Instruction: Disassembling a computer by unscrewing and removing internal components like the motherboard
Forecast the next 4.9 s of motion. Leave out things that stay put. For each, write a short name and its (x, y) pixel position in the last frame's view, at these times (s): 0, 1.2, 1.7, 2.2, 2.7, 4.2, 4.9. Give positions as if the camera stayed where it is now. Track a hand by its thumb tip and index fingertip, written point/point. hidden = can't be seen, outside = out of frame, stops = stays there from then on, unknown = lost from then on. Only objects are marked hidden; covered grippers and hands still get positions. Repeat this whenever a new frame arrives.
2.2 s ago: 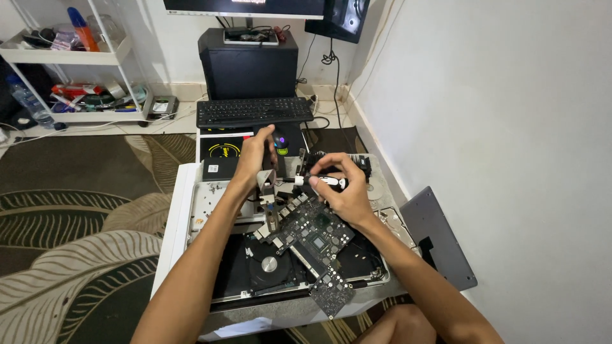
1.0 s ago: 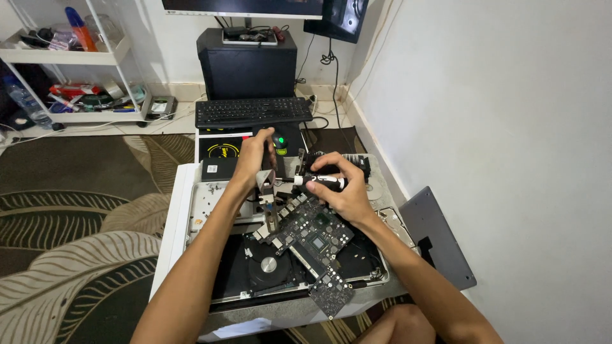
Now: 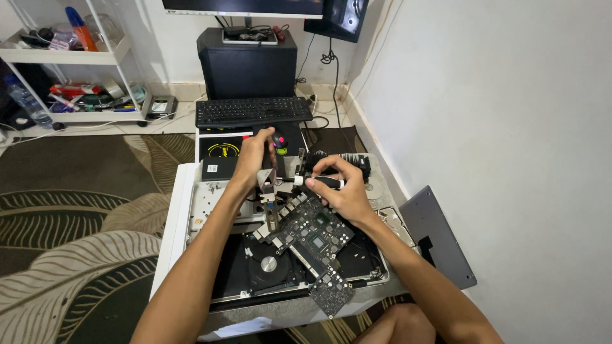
black graphics card with metal bracket: (270, 177) (270, 177) (270, 177) (270, 177) (270, 177) (272, 167) (300, 148)
black and white screwdriver: (316, 182) (316, 181) (316, 182) (316, 182) (316, 182) (330, 153) (360, 139)
left hand: (270, 128)/(271, 149) (271, 128)/(272, 149) (271, 129)/(271, 150) (271, 129)/(272, 151) (271, 128)/(272, 149) (231, 118)/(255, 140) (251, 106)/(271, 124)
right hand: (308, 180)/(315, 171) (308, 180)/(315, 173) (309, 180)/(315, 172) (309, 179)/(315, 172) (311, 177)/(316, 173) (341, 147)/(322, 160) (334, 149)/(343, 144)

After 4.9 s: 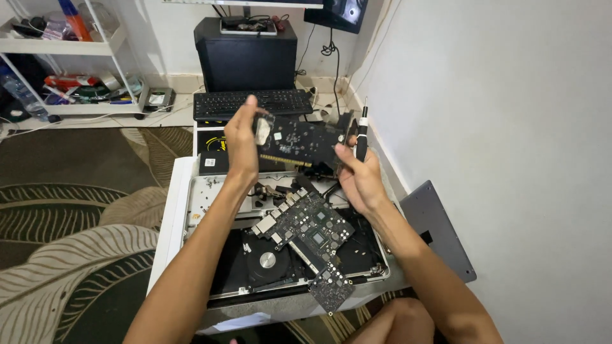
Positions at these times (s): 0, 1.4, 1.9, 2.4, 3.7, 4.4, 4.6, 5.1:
black graphics card with metal bracket: (301, 142) (279, 155) (283, 165) stops
black and white screwdriver: (362, 134) (327, 104) (324, 133) (326, 134) (328, 131) (329, 135) stops
left hand: (251, 99)/(272, 118) (257, 111)/(295, 128) (267, 120)/(288, 128) (275, 123)/(286, 130) (282, 125)/(290, 127) stops
right hand: (336, 144)/(345, 139) (317, 114)/(334, 97) (325, 122)/(330, 112) (343, 124)/(347, 102) (341, 116)/(361, 97) (340, 116)/(343, 112) (337, 124)/(343, 107) (334, 129)/(346, 114)

